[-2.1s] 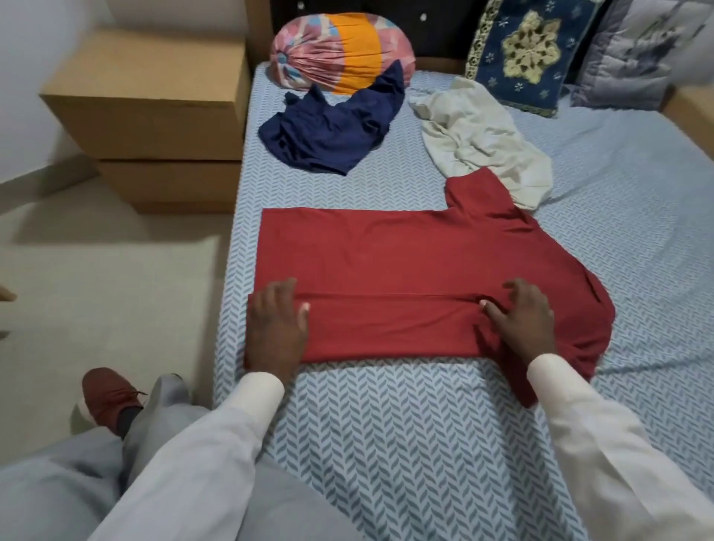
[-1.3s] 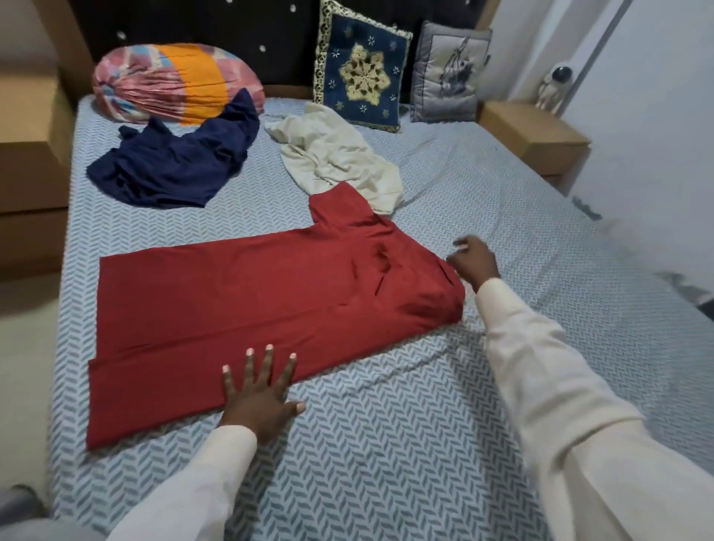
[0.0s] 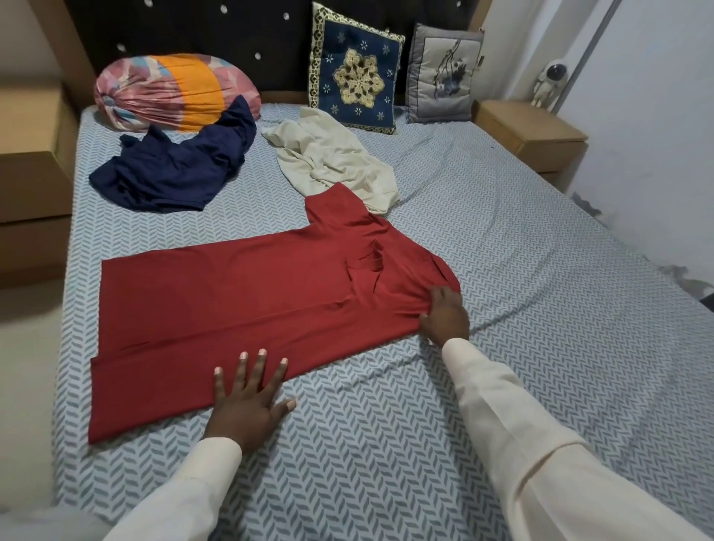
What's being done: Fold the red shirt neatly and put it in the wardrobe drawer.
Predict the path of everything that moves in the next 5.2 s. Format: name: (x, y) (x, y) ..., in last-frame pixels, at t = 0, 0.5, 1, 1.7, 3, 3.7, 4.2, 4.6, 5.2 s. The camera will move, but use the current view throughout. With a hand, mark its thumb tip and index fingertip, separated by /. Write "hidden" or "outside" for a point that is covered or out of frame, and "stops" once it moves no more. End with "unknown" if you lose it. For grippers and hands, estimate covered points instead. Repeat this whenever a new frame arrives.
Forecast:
red polo shirt: (277, 309) (289, 303) (289, 303) (290, 311) (294, 311) (301, 318) (287, 329) stops
left hand: (296, 398)/(282, 354) (256, 381)/(256, 348) (206, 372)/(190, 330) (157, 301)/(152, 273) (105, 337)/(108, 344) (123, 361)/(125, 347) (256, 338)/(236, 307) (251, 342)/(236, 309) (249, 332)/(236, 302)
right hand: (427, 318)/(435, 298) (345, 345)/(359, 304) (341, 350)/(356, 303) (315, 254)/(312, 241) (340, 280)/(338, 272) (331, 299)/(336, 289) (357, 237)/(375, 211) (438, 286)/(467, 290) (391, 237)/(398, 233)

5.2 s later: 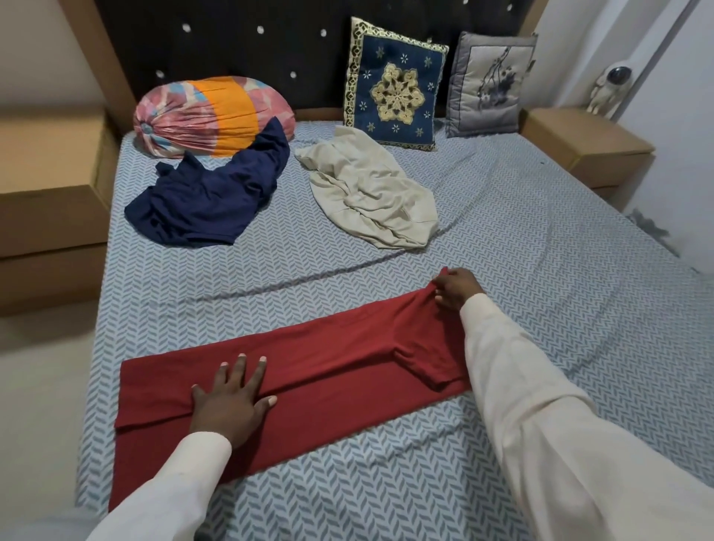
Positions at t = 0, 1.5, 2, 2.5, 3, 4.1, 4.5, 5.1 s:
left hand: (276, 393)/(263, 355) (247, 380)/(221, 349) (256, 397)/(226, 352) (227, 393)/(232, 361) (232, 386)/(232, 357) (247, 373)/(227, 342) (248, 373)/(227, 341) (291, 436)/(276, 413)
right hand: (432, 280)/(440, 277) (409, 305)/(411, 305) (452, 318)/(447, 304) (478, 309)/(474, 303) (461, 300)/(461, 302) (422, 302)/(425, 301) (440, 296)/(447, 288) (496, 379)/(506, 375)

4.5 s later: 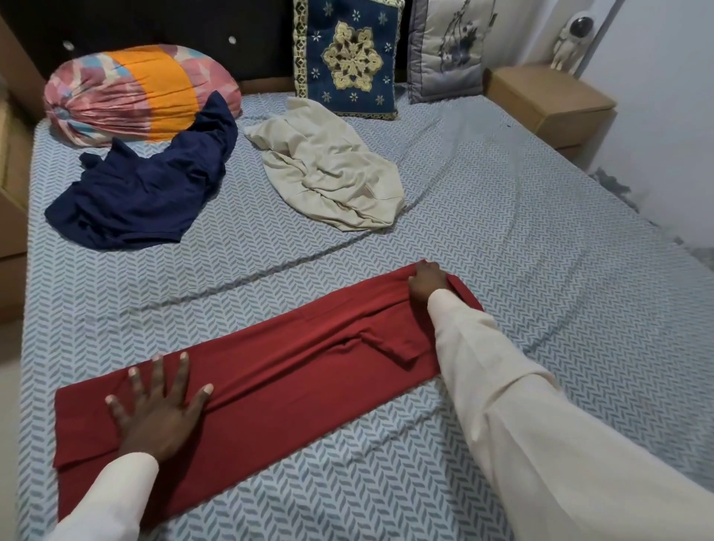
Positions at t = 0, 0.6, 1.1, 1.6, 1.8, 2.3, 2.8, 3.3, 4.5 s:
red polo shirt: (284, 382) (279, 378) (282, 374) (284, 375) (291, 375) (298, 384) (295, 396) (297, 391) (329, 370)
left hand: (208, 384)/(181, 352) (259, 449)/(243, 423) (221, 513)/(210, 500) (213, 470)/(195, 459) (188, 474)/(164, 467) (82, 520)/(47, 516) (79, 530)/(84, 519) (95, 536)/(102, 485) (165, 483)/(132, 481)
right hand: (411, 277)/(418, 267) (472, 358)/(481, 354) (491, 350)/(499, 353) (451, 343)/(452, 329) (449, 346)/(451, 334) (301, 400)/(296, 375) (65, 443)/(105, 417) (83, 416)/(111, 409) (163, 367)/(182, 350)

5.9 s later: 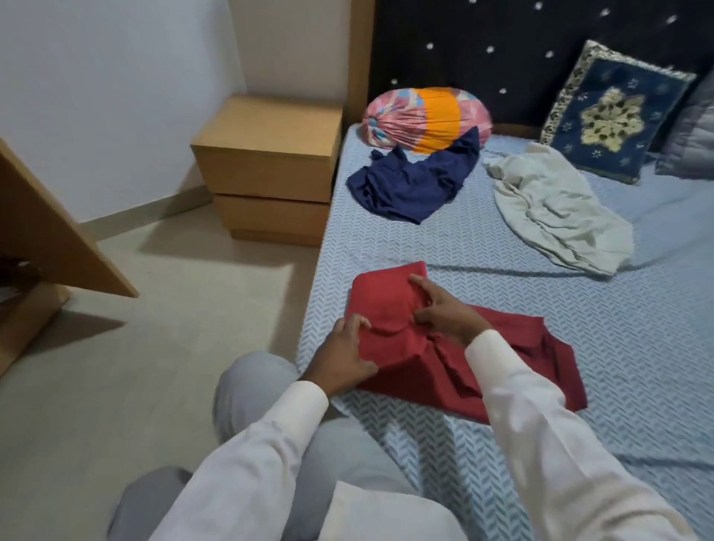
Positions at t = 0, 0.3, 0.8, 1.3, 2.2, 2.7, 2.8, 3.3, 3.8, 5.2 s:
red polo shirt: (446, 351) (471, 357) (483, 362) (479, 363) (468, 360) (419, 330) (419, 332) (419, 328) (419, 326) (439, 353)
left hand: (374, 369)/(371, 330) (411, 405)/(422, 346) (416, 396)/(432, 364) (409, 391)/(412, 357) (418, 377)/(401, 376) (336, 309)/(334, 297) (381, 326)/(381, 313) (469, 407)/(459, 382) (456, 416)/(453, 385) (396, 394)/(377, 384)
right hand: (417, 320)/(411, 281) (517, 359)/(506, 314) (559, 377)/(555, 335) (435, 294)/(437, 276) (421, 308)/(429, 300) (409, 272)/(398, 267) (433, 295)/(416, 300) (509, 324)/(476, 314) (497, 322)/(475, 314) (472, 401)/(486, 388)

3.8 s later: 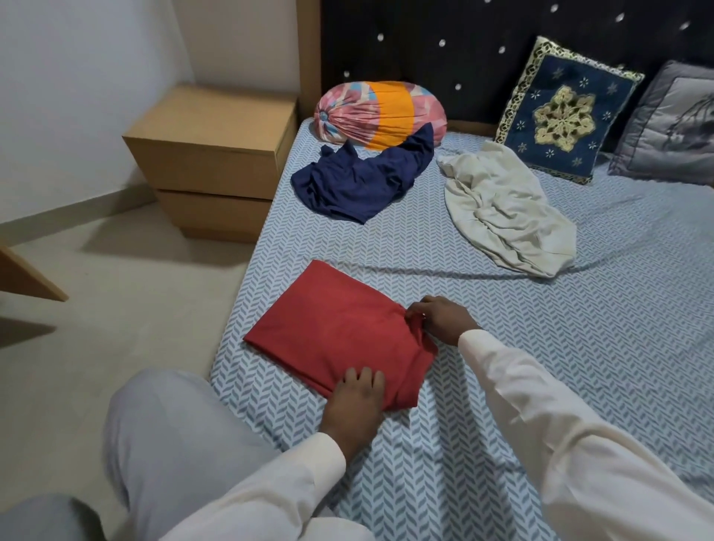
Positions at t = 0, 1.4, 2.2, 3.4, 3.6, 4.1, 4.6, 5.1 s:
red polo shirt: (344, 332) (357, 362) stops
left hand: (373, 429)/(372, 396) (309, 408)/(294, 396) (321, 294)/(316, 305) (345, 321)/(326, 296) (346, 318)/(321, 291) (320, 411)/(289, 372) (349, 420)/(350, 369) (315, 404)/(288, 386)
right hand: (427, 326)/(406, 318) (387, 413)/(407, 397) (407, 309)/(411, 318) (392, 311)/(412, 299) (395, 308)/(416, 297) (393, 394)/(420, 375) (376, 411)/(388, 386) (394, 406)/(416, 402)

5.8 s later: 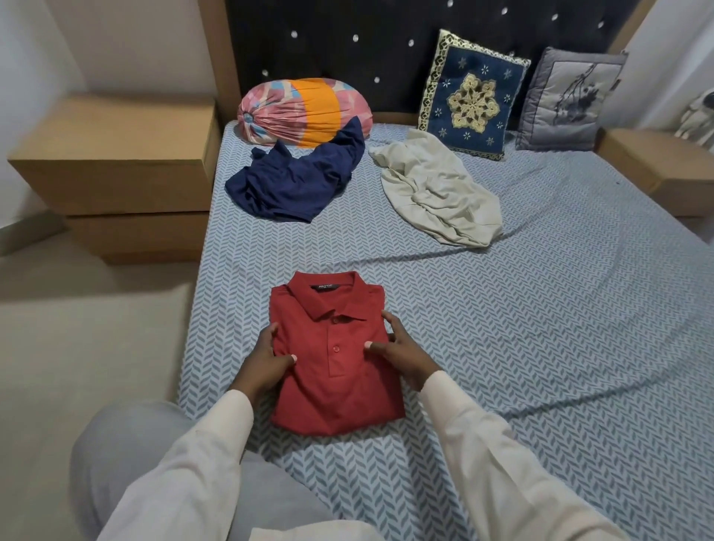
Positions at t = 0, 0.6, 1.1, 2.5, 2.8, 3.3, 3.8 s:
red polo shirt: (335, 352) (333, 352) (217, 313) hidden hidden hidden hidden
left hand: (297, 361)/(277, 325) (290, 360)/(281, 315) (165, 329)/(168, 268) unknown
right hand: (366, 347)/(378, 315) (366, 340)/(362, 305) (274, 305)/(263, 252) unknown

